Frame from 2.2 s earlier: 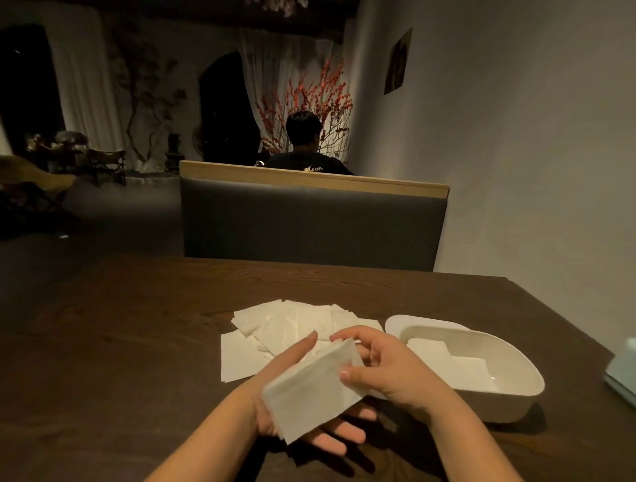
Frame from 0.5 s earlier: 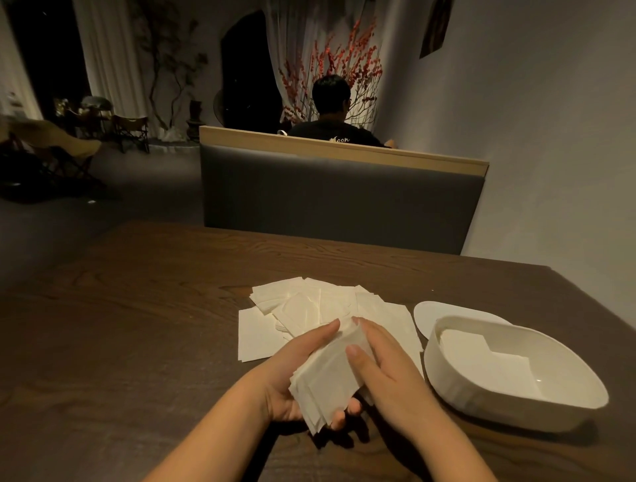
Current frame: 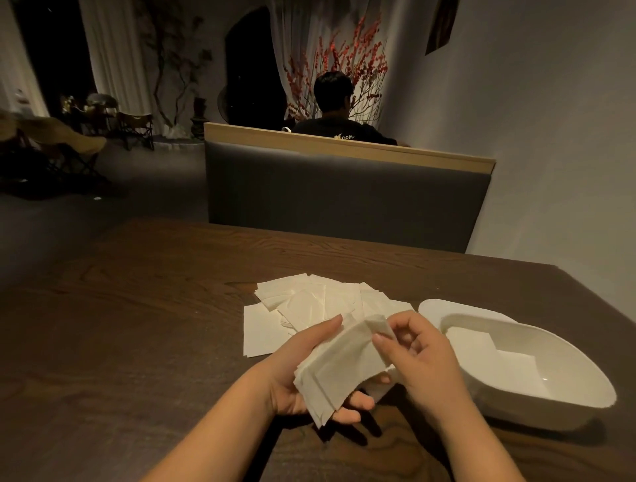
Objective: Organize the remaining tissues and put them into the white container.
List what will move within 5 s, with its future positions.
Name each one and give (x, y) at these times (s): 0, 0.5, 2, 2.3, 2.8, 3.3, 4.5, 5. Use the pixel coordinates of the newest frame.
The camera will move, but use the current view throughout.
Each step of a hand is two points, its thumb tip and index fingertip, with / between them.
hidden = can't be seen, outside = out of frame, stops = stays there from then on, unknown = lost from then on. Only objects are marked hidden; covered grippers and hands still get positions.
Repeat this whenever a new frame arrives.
stack of white tissues: (341, 370) (331, 372) (449, 422) (443, 428) (476, 430) (517, 338) (477, 352) (477, 352)
left hand: (352, 320)/(382, 359) (351, 321)/(376, 364) (424, 436)/(425, 357) (414, 417)/(415, 368) (463, 388)/(452, 366) (467, 299)/(464, 310) (427, 310)/(431, 310) (326, 311)/(332, 300)
right hand: (372, 335)/(375, 335) (352, 344)/(359, 350) (429, 426)/(445, 390) (443, 430)/(449, 397) (452, 396)/(453, 396) (510, 309)/(501, 301) (456, 302)/(449, 295) (380, 307)/(371, 304)

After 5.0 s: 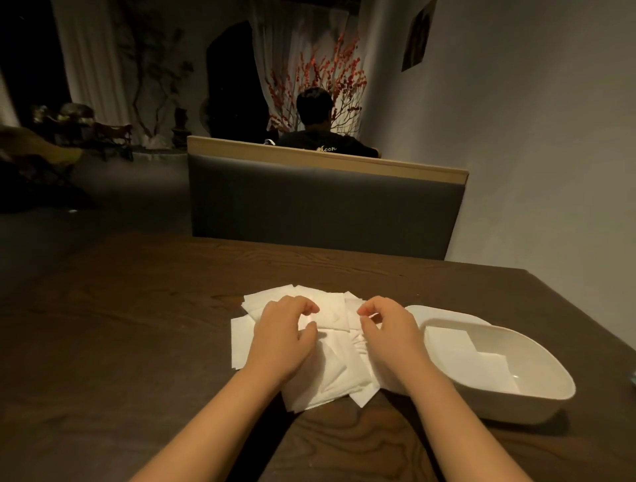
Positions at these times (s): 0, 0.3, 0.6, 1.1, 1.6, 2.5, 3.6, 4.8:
stack of white tissues: hidden (332, 357) (333, 358) (336, 344) (328, 334) (326, 336) (305, 335) (279, 322)
left hand: (314, 319)/(320, 308) (292, 327)/(300, 319) (297, 340)/(302, 338) (292, 324)/(294, 337) (305, 306)/(329, 306) (311, 311)/(340, 321) (296, 323)/(307, 314) (269, 306)/(275, 305)
right hand: (365, 313)/(357, 310) (371, 333)/(362, 330) (331, 338)/(350, 343) (333, 337)/(344, 320) (332, 332)/(345, 306) (333, 316)/(340, 328) (373, 311)/(370, 311) (339, 329)/(320, 305)

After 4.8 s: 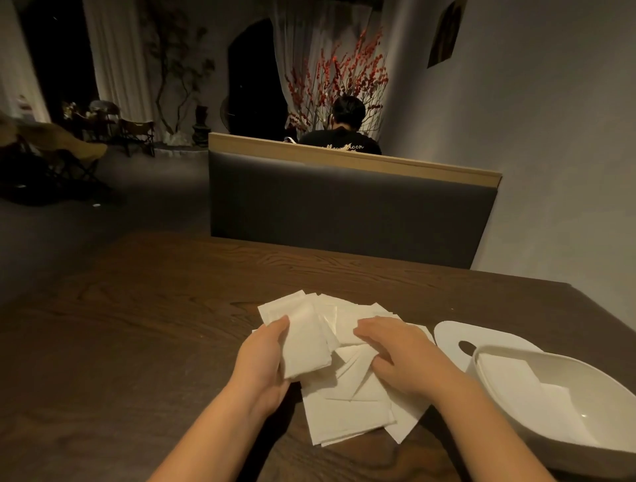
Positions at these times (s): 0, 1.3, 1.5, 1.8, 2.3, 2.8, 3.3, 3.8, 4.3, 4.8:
stack of white tissues: (303, 340) (339, 397) (345, 386) (320, 361) (353, 392) (345, 391) (343, 388) (342, 347) (336, 360) (388, 375)
left hand: (293, 322)/(299, 320) (337, 348)/(350, 363) (340, 369)/(346, 375) (312, 338)/(327, 337) (360, 353)/(368, 357) (339, 359)/(354, 366) (344, 364)/(350, 362) (337, 349)/(349, 333) (331, 336)/(348, 330) (391, 377)/(379, 351)
right hand: (370, 350)/(348, 321) (363, 369)/(359, 361) (367, 349)/(361, 342) (399, 309)/(397, 296) (363, 314)/(365, 294) (387, 328)/(372, 329) (376, 366)/(377, 348) (355, 332)/(355, 339) (335, 347)/(350, 336) (414, 397)/(409, 376)

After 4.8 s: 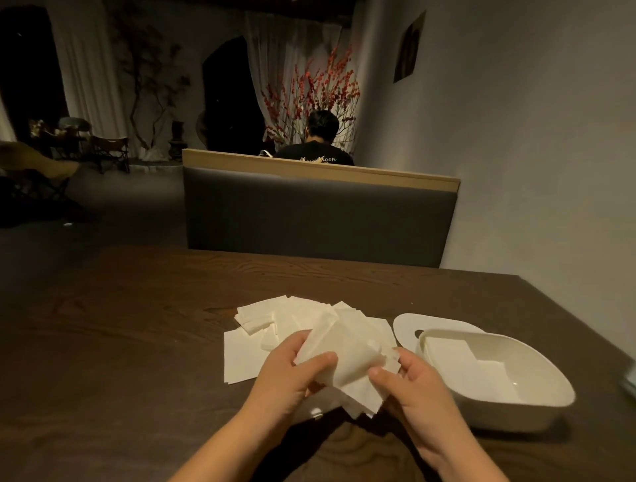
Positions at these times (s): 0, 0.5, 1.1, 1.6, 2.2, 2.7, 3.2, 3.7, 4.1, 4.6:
stack of white tissues: (343, 356) (390, 416) (390, 412) (393, 418) (394, 417) (393, 416) (382, 398) (348, 367) (352, 389) (353, 393)
left hand: (341, 354)/(335, 336) (381, 438)/(377, 363) (365, 414)/(372, 360) (373, 429)/(376, 358) (374, 428)/(378, 354) (379, 431)/(375, 359) (382, 372)/(368, 345) (354, 350)/(372, 344) (352, 337)/(367, 354) (350, 333)/(375, 359)
right hand: (367, 373)/(363, 357) (389, 455)/(406, 379) (397, 433)/(415, 374) (400, 438)/(407, 385) (398, 433)/(404, 388) (397, 429)/(402, 391) (385, 406)/(379, 386) (374, 349)/(385, 356) (355, 345)/(355, 337) (362, 337)/(361, 333)

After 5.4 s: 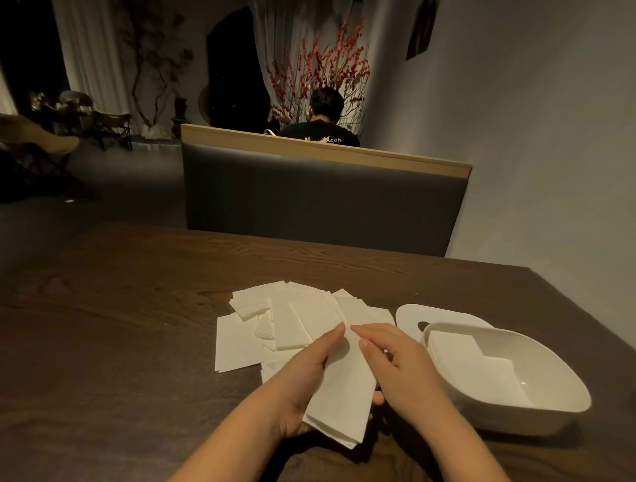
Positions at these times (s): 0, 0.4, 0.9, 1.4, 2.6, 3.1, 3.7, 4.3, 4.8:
stack of white tissues: (345, 388) (380, 346) (479, 327) (463, 356) stops
stack of white tissues: hidden hidden hidden hidden hidden (305, 318) (312, 315) (303, 363) (300, 323)
left hand: (353, 328)/(375, 351) (386, 327)/(384, 326) (467, 285)/(472, 285) (439, 326)/(424, 308) (347, 316)/(352, 320) (258, 304)/(265, 303) (270, 315)/(279, 314) (294, 318)/(315, 342) (282, 311)/(302, 316)
right hand: (360, 335)/(346, 320) (413, 303)/(416, 281) (481, 298)/(469, 300) (466, 343)/(486, 356) (351, 313)/(342, 313) (311, 340)/(312, 310) (336, 316)/(321, 315) (305, 347)/(300, 329) (318, 315)/(334, 331)

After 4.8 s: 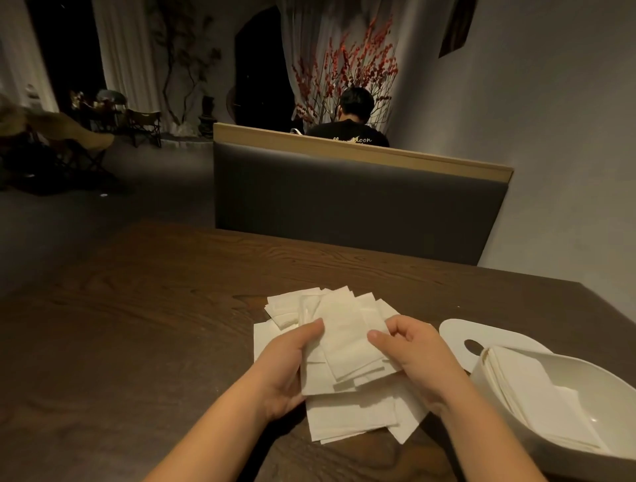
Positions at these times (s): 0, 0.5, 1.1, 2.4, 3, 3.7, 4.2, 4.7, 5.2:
stack of white tissues: (344, 340) (337, 343) (336, 351) (328, 353) (349, 369) (433, 431) (463, 456) (462, 456) (463, 465)
left hand: (325, 326)/(346, 333) (318, 319)/(337, 323) (313, 314)/(333, 322) (314, 325)/(335, 328) (352, 349)/(365, 339) (409, 424)/(413, 387) (448, 473)/(449, 378) (436, 467)/(448, 379) (429, 455)/(460, 427)
right hand: (364, 333)/(381, 351) (355, 329)/(367, 350) (356, 339)/(364, 357) (411, 298)/(399, 299) (358, 324)/(352, 322) (458, 439)/(455, 420) (454, 459)/(470, 406) (470, 454)/(474, 416) (471, 467)/(472, 432)

